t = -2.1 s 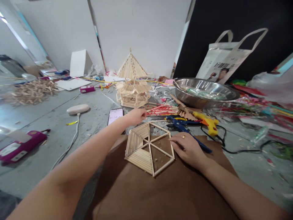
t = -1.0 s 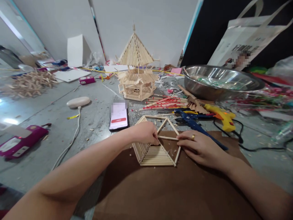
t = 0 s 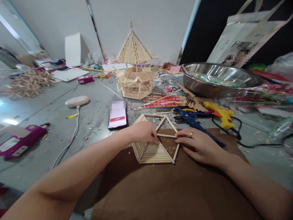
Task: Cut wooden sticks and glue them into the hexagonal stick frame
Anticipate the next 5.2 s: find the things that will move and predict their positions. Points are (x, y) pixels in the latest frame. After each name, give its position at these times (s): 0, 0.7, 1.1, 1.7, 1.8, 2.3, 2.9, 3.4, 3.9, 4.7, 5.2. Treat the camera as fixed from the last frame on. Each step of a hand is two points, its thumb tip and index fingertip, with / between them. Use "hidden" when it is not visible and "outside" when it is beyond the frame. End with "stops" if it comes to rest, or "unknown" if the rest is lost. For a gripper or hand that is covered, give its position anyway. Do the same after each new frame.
blue cutting pliers: (194, 124) (194, 124) (194, 124) (194, 124) (194, 124) (194, 124) (194, 124) (194, 124) (194, 124) (194, 119) (215, 111)
short wooden stick piece: hidden hidden hidden hidden hidden hidden (165, 127) (177, 136) (180, 140) (166, 125) hidden
left hand: (159, 144)/(156, 142) (155, 143)/(156, 143) (154, 142)/(153, 144) (156, 143)/(154, 144) (156, 143)/(154, 143) (155, 142)/(155, 142) (165, 131)/(162, 134) (176, 133)/(172, 131) (180, 142)/(180, 143) (167, 126)/(167, 129) (170, 127)/(169, 129)
right hand: (184, 145)/(176, 143) (184, 145)/(176, 143) (184, 146)/(176, 144) (184, 145)/(176, 143) (184, 145)/(176, 143) (184, 146)/(176, 144) (184, 143)/(177, 140) (181, 145)/(178, 136) (185, 143)/(181, 141) (199, 126)/(202, 125) (204, 131)/(204, 127)

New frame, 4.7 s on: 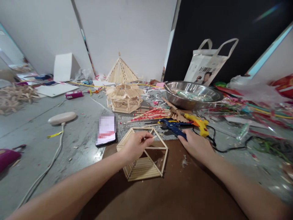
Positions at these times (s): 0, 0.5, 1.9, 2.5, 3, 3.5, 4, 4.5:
blue cutting pliers: (176, 130) (188, 123) (169, 144) (169, 145) stops
left hand: (152, 139)/(153, 141) (154, 140)/(154, 141) (152, 142)/(152, 147) (151, 143)/(150, 150) (151, 143)/(150, 151) (151, 143)/(151, 150) (150, 144)/(150, 151) (152, 145)/(153, 151)
right hand: (180, 136)/(183, 135) (182, 141)/(182, 138) (171, 152)/(168, 139) (173, 153)/(169, 140) (170, 154)/(169, 140) (171, 154)/(168, 140) (171, 154)/(169, 141) (171, 155)/(169, 143)

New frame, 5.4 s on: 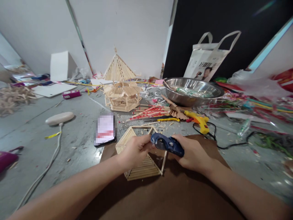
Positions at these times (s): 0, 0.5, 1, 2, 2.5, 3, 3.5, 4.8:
blue cutting pliers: (169, 145) (173, 138) (178, 128) (176, 133) stops
short wooden stick piece: hidden (157, 140) (154, 142) (144, 153) stops
left hand: (152, 144)/(153, 150) (154, 142)/(155, 144) (153, 143)/(152, 145) (142, 155)/(142, 156) (142, 155)/(143, 156) (141, 154)/(142, 157) (140, 154)/(142, 157) (143, 155)/(144, 155)
right hand: (172, 152)/(170, 142) (176, 146)/(173, 135) (175, 134)/(183, 121) (173, 136)/(180, 125) stops

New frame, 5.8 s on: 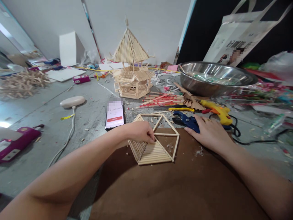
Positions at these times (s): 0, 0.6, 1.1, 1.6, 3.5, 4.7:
yellow hot glue gun: (219, 111) (219, 111) (222, 109) hidden (195, 142) (205, 128)
short wooden stick piece: (155, 142) (155, 142) (155, 141) (156, 114) (160, 116) (162, 117)
left hand: (153, 142)/(154, 143) (153, 142)/(154, 144) (154, 142)/(154, 142) (158, 114)/(154, 117) (161, 116)/(157, 120) (163, 120)/(161, 122)
right hand: (187, 127)/(195, 115) (187, 127)/(193, 116) (222, 111)/(230, 109) unknown

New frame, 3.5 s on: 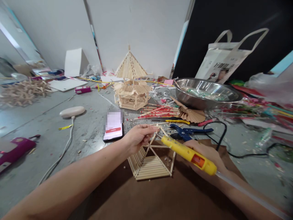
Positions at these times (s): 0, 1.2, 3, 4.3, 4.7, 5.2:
yellow hot glue gun: (191, 156) (198, 142) hidden (209, 124) (206, 124) (203, 121)
short wooden stick piece: (157, 129) (159, 130) (158, 132) (154, 153) stops
left hand: (158, 130)/(154, 133) (160, 133)/(158, 135) (159, 135)/(157, 138) (152, 153)/(152, 153) stops
right hand: (187, 153)/(183, 150) (197, 140)/(193, 146) unknown

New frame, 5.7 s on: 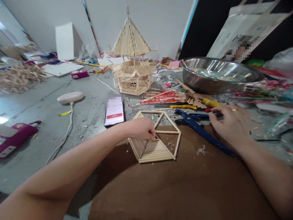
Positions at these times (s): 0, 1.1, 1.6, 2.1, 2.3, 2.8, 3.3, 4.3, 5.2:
left hand: (155, 139)/(154, 141) (155, 139)/(155, 140) (155, 139)/(155, 140) (153, 140)/(153, 140) (153, 140)/(154, 140) (155, 139)/(154, 140) (154, 137)/(155, 137) (158, 124)/(152, 116) (157, 126)/(155, 117)
right hand: (212, 113)/(213, 111) (210, 113)/(211, 112) (210, 113)/(211, 112) (210, 114)/(211, 112) (211, 113)/(211, 112) (210, 114)/(211, 113) (208, 114)/(209, 113) (153, 138)/(155, 143) (153, 138)/(154, 144)

